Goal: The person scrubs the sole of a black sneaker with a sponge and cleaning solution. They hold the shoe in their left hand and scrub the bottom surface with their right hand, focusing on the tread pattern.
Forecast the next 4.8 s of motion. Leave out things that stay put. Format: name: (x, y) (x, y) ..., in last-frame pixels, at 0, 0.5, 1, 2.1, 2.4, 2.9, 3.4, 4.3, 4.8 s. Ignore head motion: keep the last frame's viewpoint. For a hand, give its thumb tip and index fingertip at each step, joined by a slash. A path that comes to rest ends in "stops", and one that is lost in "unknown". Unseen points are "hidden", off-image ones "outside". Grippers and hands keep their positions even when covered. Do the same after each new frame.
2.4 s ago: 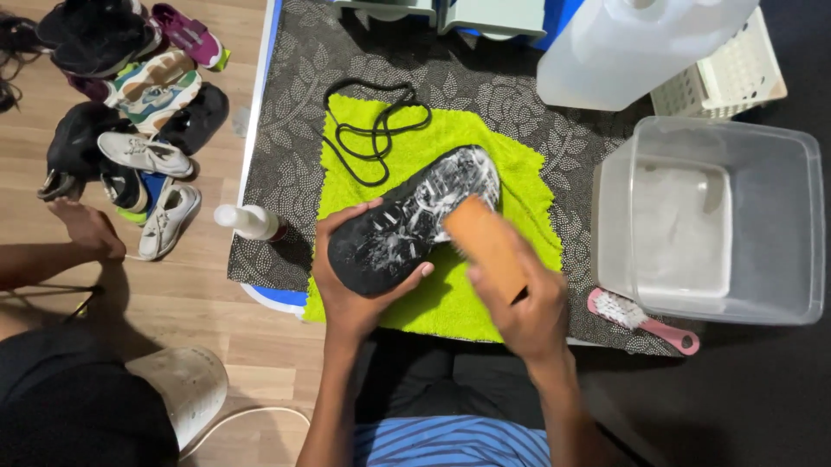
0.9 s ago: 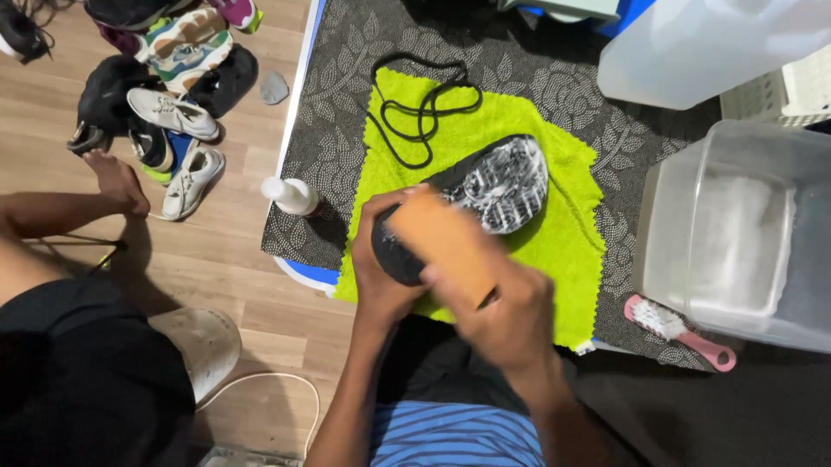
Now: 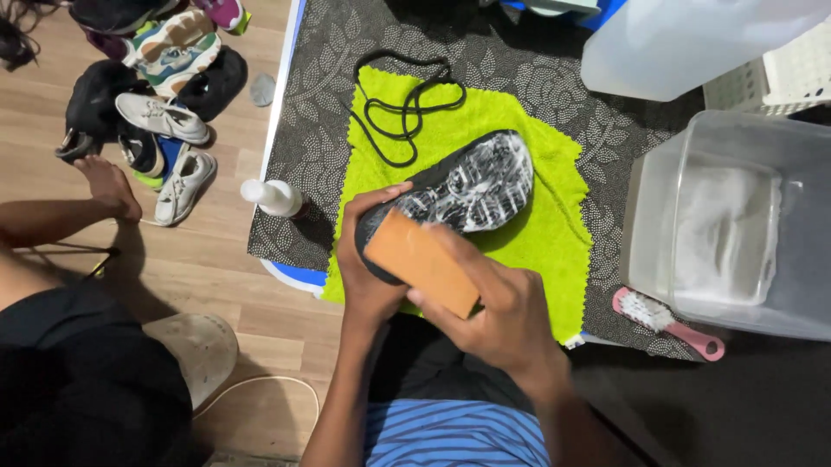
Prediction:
orange wooden scrub brush: (423, 263) (554, 195) (573, 198) (549, 196) (554, 193) (572, 213) (594, 255) (578, 261) (561, 236)
left hand: (422, 240)/(394, 199) (458, 255)/(392, 196) stops
right hand: (412, 295)/(436, 229) (533, 202)/(559, 173) (525, 214)/(536, 165) (496, 203)/(509, 156) (497, 203)/(520, 153) (523, 210)/(540, 166) (546, 265)/(579, 248) (551, 289)/(581, 250) (586, 204)/(583, 162)

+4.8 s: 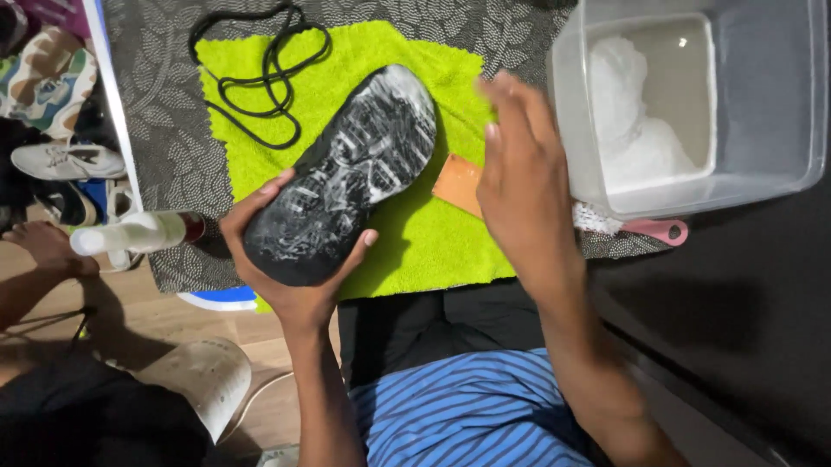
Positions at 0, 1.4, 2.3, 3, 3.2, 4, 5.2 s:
black sneaker with soapy sole: (343, 176) (335, 188) (332, 185) (327, 183) (324, 183) (329, 184) (312, 217)
orange wooden scrub brush: (461, 185) (461, 185) (461, 185) (494, 164) (401, 186) (446, 204) (306, 153)
lime green towel: (366, 162) (349, 164) (388, 176) stops
left hand: (370, 231)/(271, 193) (373, 240)/(269, 211) (368, 236)/(267, 210) (360, 231)/(257, 201) (363, 234)/(260, 201) (363, 231)/(257, 201) (363, 239)/(263, 233)
right hand: (498, 130)/(481, 82) (448, 224)/(435, 176) (441, 227)/(467, 148) (495, 177)/(530, 160) (413, 207)/(436, 136) (442, 221)/(479, 199) (344, 153)/(300, 113)

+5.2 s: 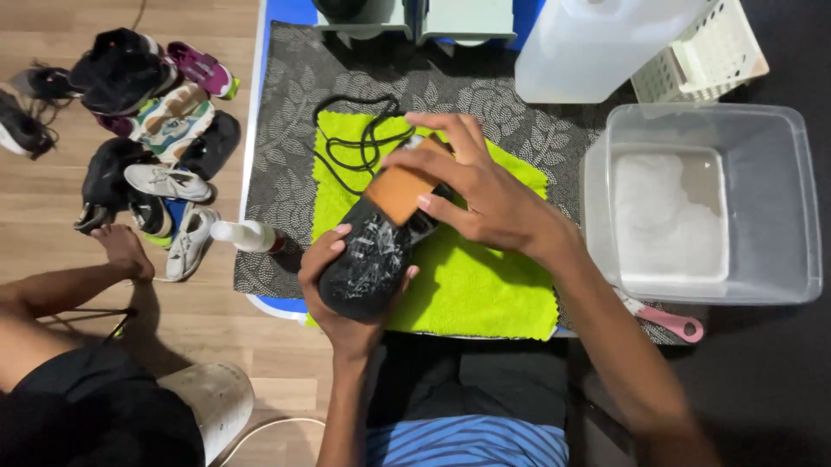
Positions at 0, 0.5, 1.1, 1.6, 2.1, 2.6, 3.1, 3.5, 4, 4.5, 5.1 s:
black sneaker with soapy sole: (377, 244) (374, 227) (363, 231) (362, 230) (375, 231) (369, 228) (375, 230) (375, 224) (373, 236) stops
orange wooden scrub brush: (405, 185) (408, 190) (399, 191) (385, 250) (422, 150) (382, 261) (420, 149) (391, 252) (403, 175) (419, 162) (421, 163)
left hand: (410, 270)/(339, 249) (406, 256)/(334, 240) (408, 267)/(328, 243) (406, 279)/(335, 246) (390, 269)/(345, 239) (403, 299)/(342, 240) (393, 265)/(344, 239) (404, 278)/(343, 242) (403, 273)/(339, 234) (402, 274)/(332, 234) (409, 271)/(340, 237)
right hand: (415, 198)/(388, 168) (382, 251)/(406, 160) (374, 232)/(374, 164) (377, 309)/(350, 246) (405, 154)/(415, 125) (373, 334)/(347, 245) (396, 161)/(400, 129) (373, 313)/(340, 256) (378, 204)/(382, 122) (400, 189)/(419, 130) (398, 194)/(413, 134)

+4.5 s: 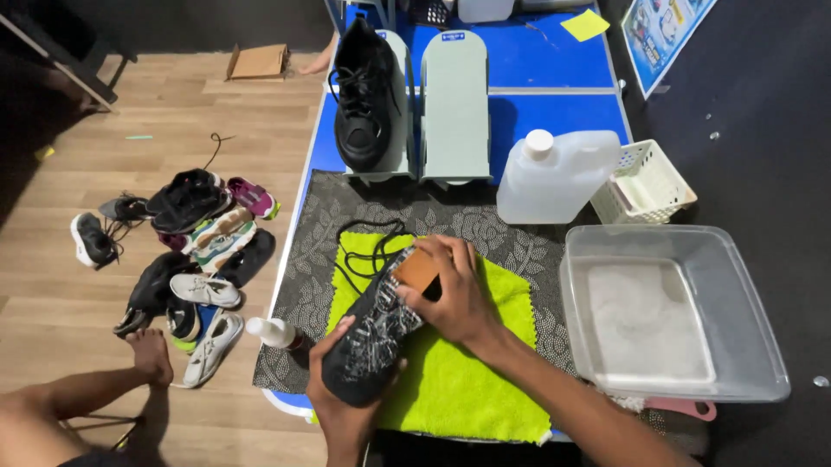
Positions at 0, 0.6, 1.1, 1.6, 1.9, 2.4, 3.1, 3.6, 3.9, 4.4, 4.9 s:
orange wooden scrub brush: (418, 269) (419, 269) (394, 329) (404, 301) (406, 293) (404, 314) (421, 282) (414, 286) (416, 289) (431, 266) (404, 315)
right hand: (400, 289)/(418, 243) (398, 294)/(413, 246) (398, 382)/(392, 321) (393, 352)/(402, 294) (395, 333)/(404, 280) (395, 367)/(398, 310) (404, 305)/(421, 260) (398, 311)/(415, 263) (402, 320)/(419, 268) (409, 281)/(434, 249) (397, 364)/(398, 307)

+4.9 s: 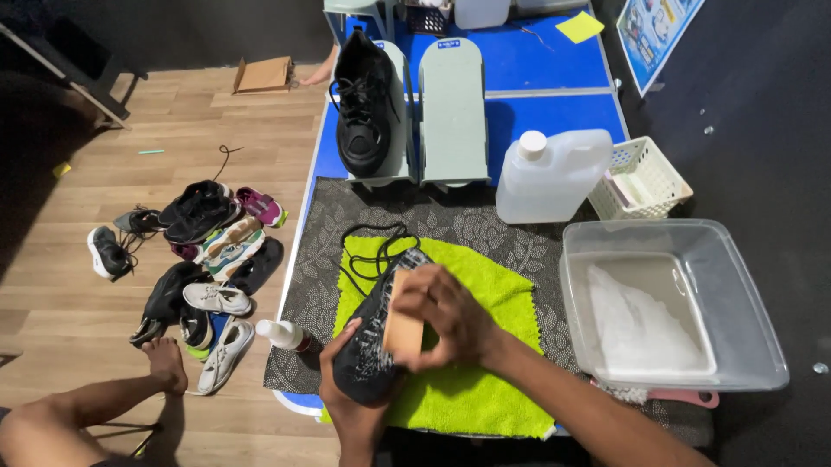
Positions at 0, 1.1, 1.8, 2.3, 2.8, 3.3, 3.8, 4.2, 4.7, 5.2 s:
orange wooden scrub brush: (405, 315) (428, 274) (433, 273) (420, 277) (405, 322) (419, 290) (410, 297) (412, 306) (429, 270) (410, 303)
right hand: (399, 362)/(399, 306) (412, 293)/(429, 257) (412, 291)/(434, 251) (402, 306)/(419, 264) (394, 377)/(392, 318) (404, 314)/(415, 268) (397, 338)/(401, 282) (400, 356)/(402, 296) (412, 287)/(427, 255) (396, 354)/(398, 292)

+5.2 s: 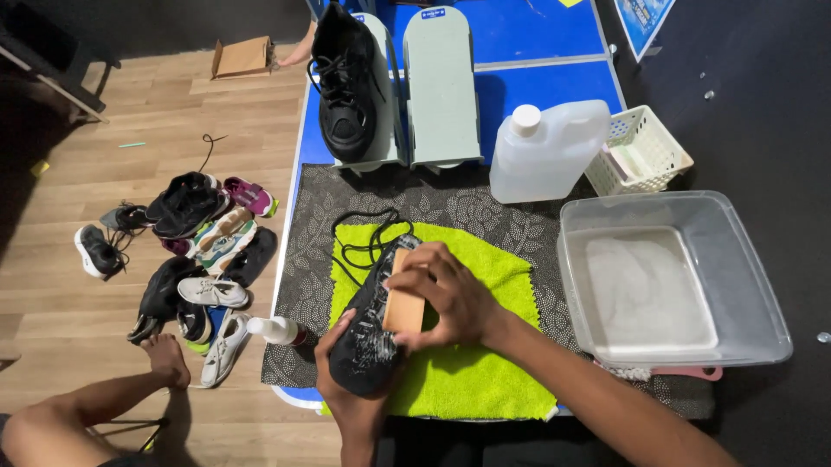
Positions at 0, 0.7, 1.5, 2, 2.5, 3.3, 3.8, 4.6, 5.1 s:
orange wooden scrub brush: (405, 293) (402, 295) (403, 292) (404, 291) (421, 261) (410, 266) (415, 257) (418, 241) (410, 251)
right hand: (394, 346)/(392, 282) (391, 345)/(389, 285) (392, 333)/(393, 282) (393, 335)/(389, 281) (403, 276)/(402, 236) (399, 301)/(383, 250) (404, 276)/(403, 244) (405, 264)/(410, 231) (405, 277)/(405, 236)

